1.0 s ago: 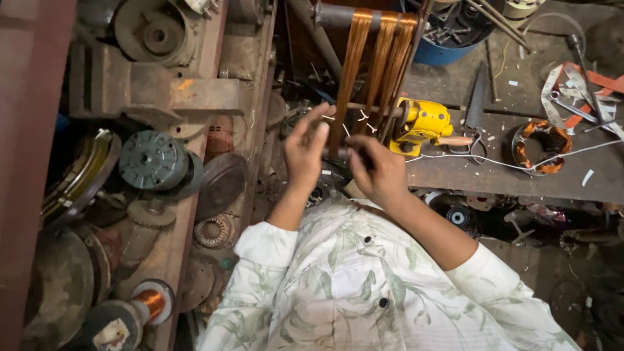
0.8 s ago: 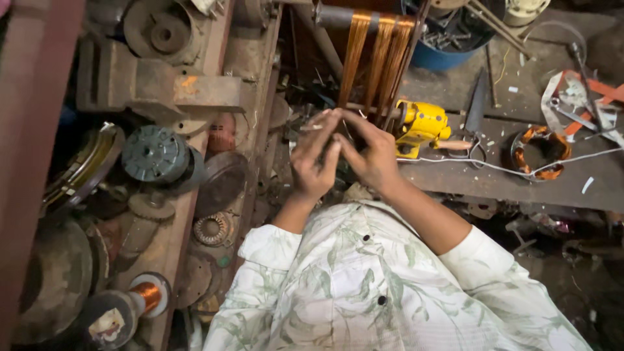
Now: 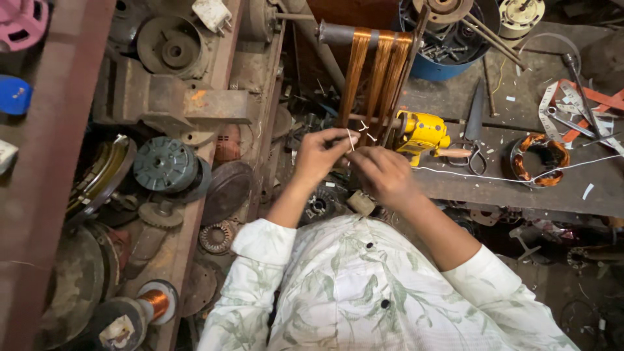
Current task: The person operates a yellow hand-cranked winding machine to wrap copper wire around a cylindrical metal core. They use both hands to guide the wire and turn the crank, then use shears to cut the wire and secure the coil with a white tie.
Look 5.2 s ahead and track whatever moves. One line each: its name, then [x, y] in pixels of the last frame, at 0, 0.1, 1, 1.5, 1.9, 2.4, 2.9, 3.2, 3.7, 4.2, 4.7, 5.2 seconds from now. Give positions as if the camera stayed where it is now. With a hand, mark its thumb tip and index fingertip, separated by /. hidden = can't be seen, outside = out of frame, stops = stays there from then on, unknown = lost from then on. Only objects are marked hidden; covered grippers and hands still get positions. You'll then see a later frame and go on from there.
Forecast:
long white tie string: [431, 170] [431, 171] [425, 169] [418, 157] [418, 159] [410, 154] [410, 152] [413, 151] [395, 147] [394, 153] [391, 184] [388, 164]
left hand: [349, 142]/[353, 136] [348, 143]/[353, 137] [335, 147]/[332, 143] [321, 129]/[312, 131] [316, 128]/[309, 129] [321, 144]/[319, 129] [330, 137]/[334, 136] [337, 143]/[337, 129] [321, 134]/[321, 132] [310, 115]/[311, 117] [328, 134]/[328, 131] [328, 134]/[325, 129]
right hand: [356, 165]/[352, 152] [356, 150]/[357, 144] [347, 140]/[351, 136] [360, 141]/[368, 138] [345, 155]/[348, 144] [342, 142]/[347, 138] [343, 145]/[346, 135] [343, 147]/[348, 134] [414, 160]/[412, 145] [411, 169]/[407, 151] [424, 201]/[422, 192] [464, 156]/[482, 145]

